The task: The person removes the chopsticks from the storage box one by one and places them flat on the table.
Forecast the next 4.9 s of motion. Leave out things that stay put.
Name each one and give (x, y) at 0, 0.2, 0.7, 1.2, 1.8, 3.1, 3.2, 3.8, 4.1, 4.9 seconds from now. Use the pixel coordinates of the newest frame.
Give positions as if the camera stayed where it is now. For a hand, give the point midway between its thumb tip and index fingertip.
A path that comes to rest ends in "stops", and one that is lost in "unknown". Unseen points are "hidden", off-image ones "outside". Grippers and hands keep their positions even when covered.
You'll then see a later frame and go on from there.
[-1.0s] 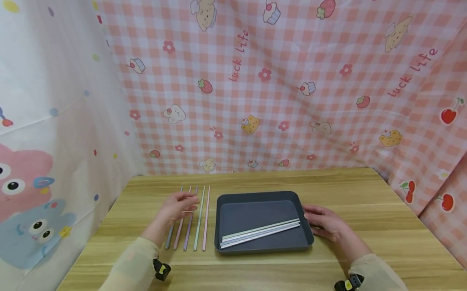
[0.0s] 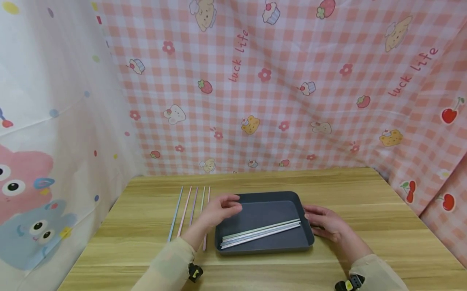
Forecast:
pale green chopstick: (260, 228) (260, 228) (260, 228) (260, 228) (261, 229) (261, 225) (260, 223) (251, 208) (247, 205) (227, 195)
left hand: (239, 201) (246, 205) (256, 214) (258, 219) (258, 225) (258, 222) (257, 220) (249, 206) (246, 203) (226, 192)

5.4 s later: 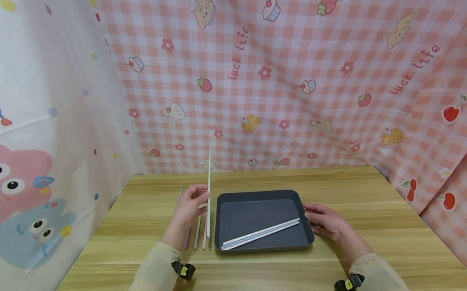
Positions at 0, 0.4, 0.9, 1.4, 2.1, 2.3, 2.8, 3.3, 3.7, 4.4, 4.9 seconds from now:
pale green chopstick: (209, 192) (197, 193) (178, 196) (167, 202) (165, 209) (165, 210) (165, 212) stops
left hand: (210, 190) (198, 189) (181, 191) (171, 198) (170, 203) (170, 205) (169, 207) (169, 207) (169, 208) (168, 209) (166, 204)

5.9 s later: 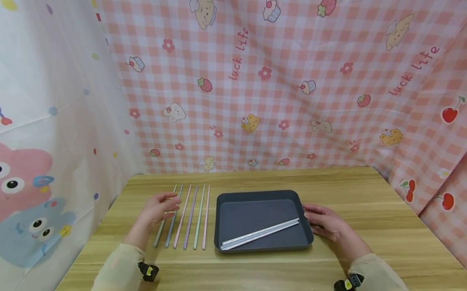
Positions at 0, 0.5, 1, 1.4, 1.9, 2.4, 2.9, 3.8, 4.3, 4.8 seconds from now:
left hand: (181, 194) (199, 192) (212, 194) (227, 198) (247, 210) (255, 220) (256, 225) (256, 230) (256, 228) (253, 220)

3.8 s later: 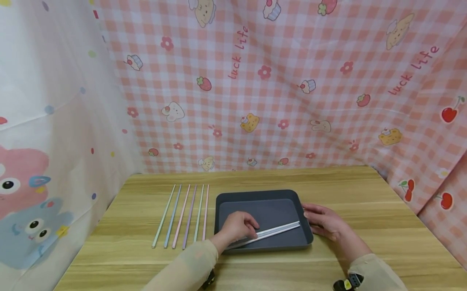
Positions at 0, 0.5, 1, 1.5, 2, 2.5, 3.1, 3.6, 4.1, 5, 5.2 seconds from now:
pale pink chopstick: (260, 232) (260, 230) (258, 221) (251, 213) (241, 206) (230, 200) (208, 195) (184, 195) (160, 199) (153, 210) (153, 211)
left hand: (255, 229) (255, 228) (253, 220) (249, 211) (240, 204) (229, 198) (208, 194) (186, 193) (163, 196) (158, 206) (158, 207)

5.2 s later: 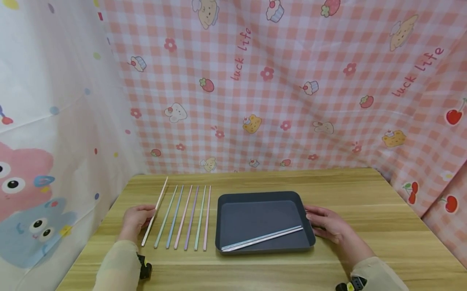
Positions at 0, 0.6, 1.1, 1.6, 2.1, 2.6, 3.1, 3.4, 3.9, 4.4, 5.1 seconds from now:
left hand: (160, 207) (159, 209) (160, 210) (159, 210) (158, 203) (169, 195) (188, 194) (201, 195) (230, 201) (253, 213) (260, 228)

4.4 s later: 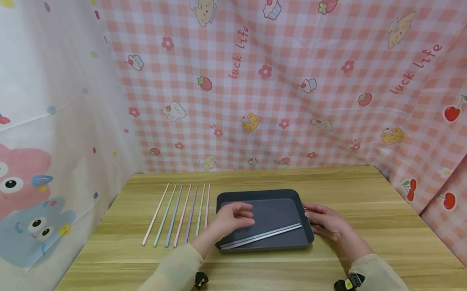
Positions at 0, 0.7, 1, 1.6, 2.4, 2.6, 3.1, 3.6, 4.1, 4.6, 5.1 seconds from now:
light blue chopstick: (260, 234) (260, 234) (261, 234) (261, 233) (260, 232) (260, 230) (254, 213) (242, 201) (228, 195) (212, 196) (187, 196)
left hand: (251, 211) (259, 226) (258, 229) (257, 230) (256, 229) (256, 228) (252, 211) (241, 198) (227, 193) (213, 191) (188, 190)

